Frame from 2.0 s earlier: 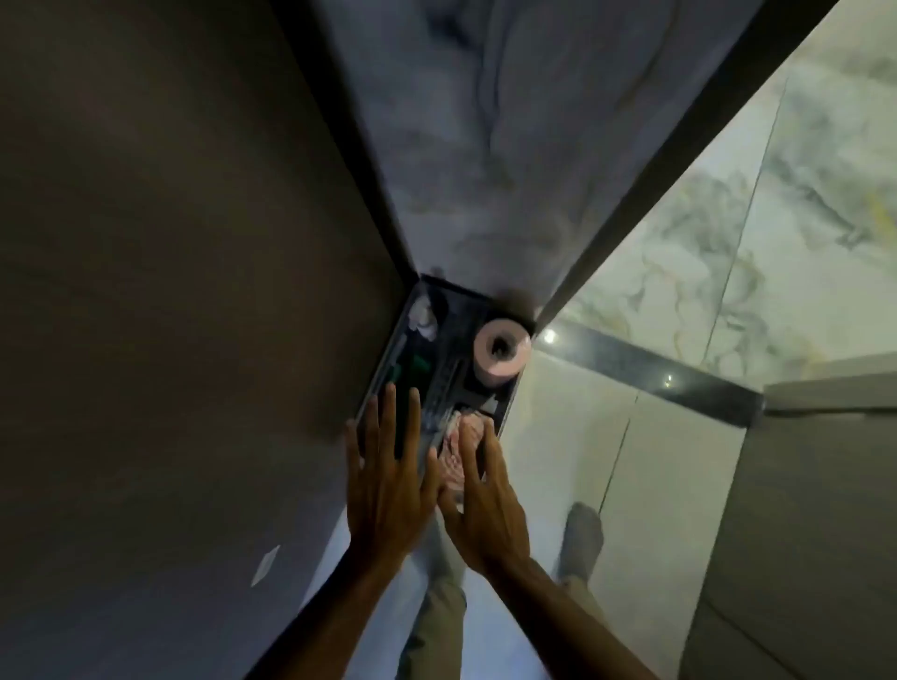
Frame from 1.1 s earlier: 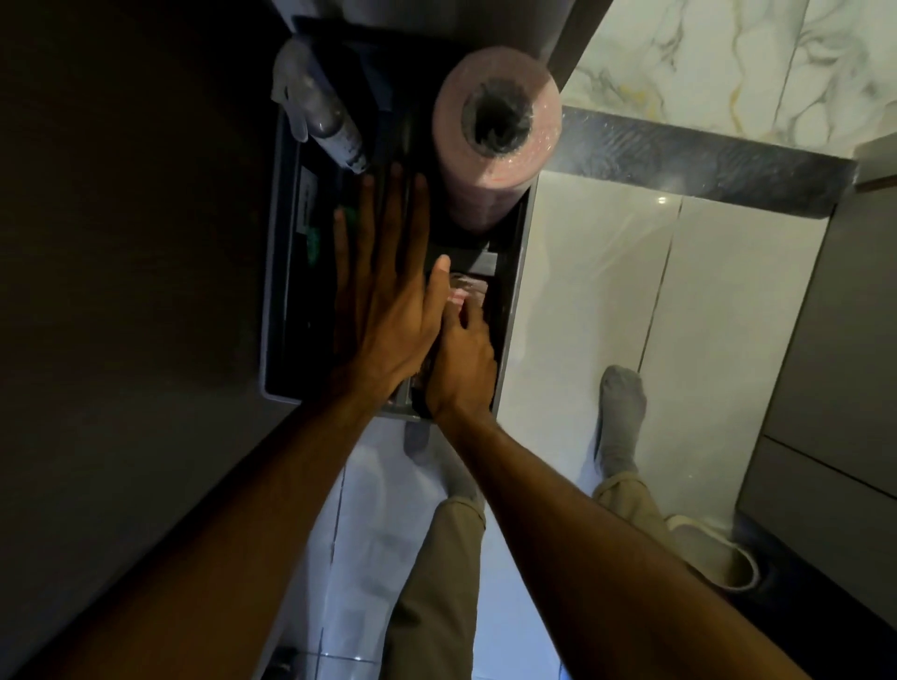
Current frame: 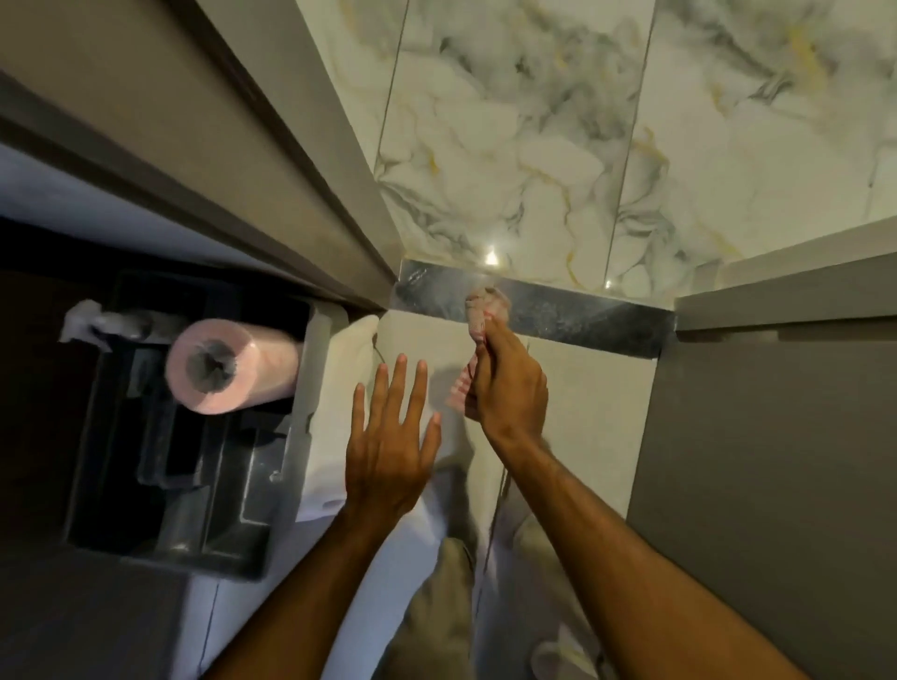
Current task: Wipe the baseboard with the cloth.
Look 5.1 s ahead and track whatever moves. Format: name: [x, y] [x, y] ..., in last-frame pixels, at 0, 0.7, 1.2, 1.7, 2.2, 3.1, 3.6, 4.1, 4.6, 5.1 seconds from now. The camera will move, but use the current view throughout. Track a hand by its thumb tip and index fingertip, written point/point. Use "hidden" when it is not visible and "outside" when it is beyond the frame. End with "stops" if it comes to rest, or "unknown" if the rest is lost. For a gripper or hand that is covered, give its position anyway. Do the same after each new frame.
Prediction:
pink striped cloth: [479, 348] [451, 288] [450, 267] [431, 269] [423, 289] [477, 295] [541, 316] [588, 329] [621, 320] [649, 313]
left hand: [429, 411]/[409, 376] [440, 354]/[425, 332] [440, 352]/[420, 331] [435, 354]/[410, 333] [434, 355]/[409, 335] [461, 357]/[448, 328] [480, 360]/[475, 328] [507, 362]/[506, 330] [524, 360]/[521, 328] [523, 360]/[523, 329]
right hand: [485, 335]/[483, 327] [448, 308]/[453, 285] [437, 278]/[448, 251] [419, 293]/[420, 262] [420, 310]/[419, 281] [479, 320]/[486, 294] [526, 333]/[541, 309] [569, 331]/[593, 312] [605, 323]/[633, 309] [624, 314]/[656, 306]

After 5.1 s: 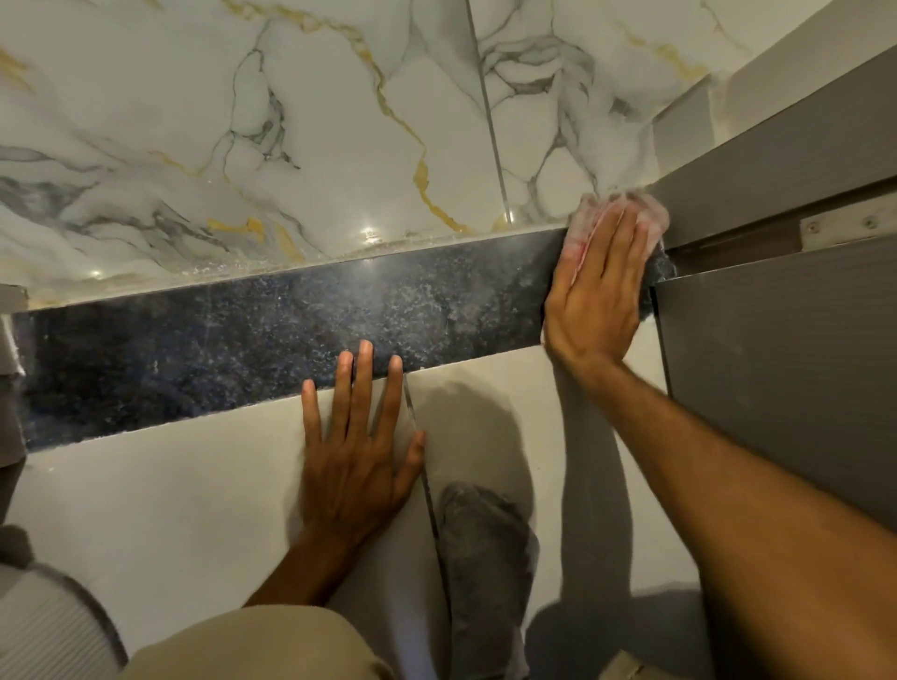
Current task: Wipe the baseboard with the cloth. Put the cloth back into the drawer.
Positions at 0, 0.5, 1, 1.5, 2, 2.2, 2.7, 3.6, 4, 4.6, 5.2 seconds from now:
pink striped cloth: [612, 236] [450, 247] [224, 344] [164, 399] [114, 410] [150, 305] [131, 301] [333, 268] [506, 247] [282, 426] hidden
left hand: [411, 424]/[384, 360] [392, 420]/[358, 360] [273, 477]/[213, 435] [227, 508]/[151, 482] [219, 514]/[144, 490] [223, 512]/[140, 491] [225, 512]/[141, 491] [310, 485]/[263, 433] [332, 478]/[295, 419] outside unknown
right hand: [567, 254]/[619, 215] [437, 285]/[462, 224] [244, 409]/[222, 345] [197, 446]/[146, 390] [173, 455]/[112, 407] [136, 365]/[110, 289] [105, 347]/[92, 266] [304, 321]/[313, 251] [442, 265]/[483, 211] [222, 343]/[301, 217] unknown

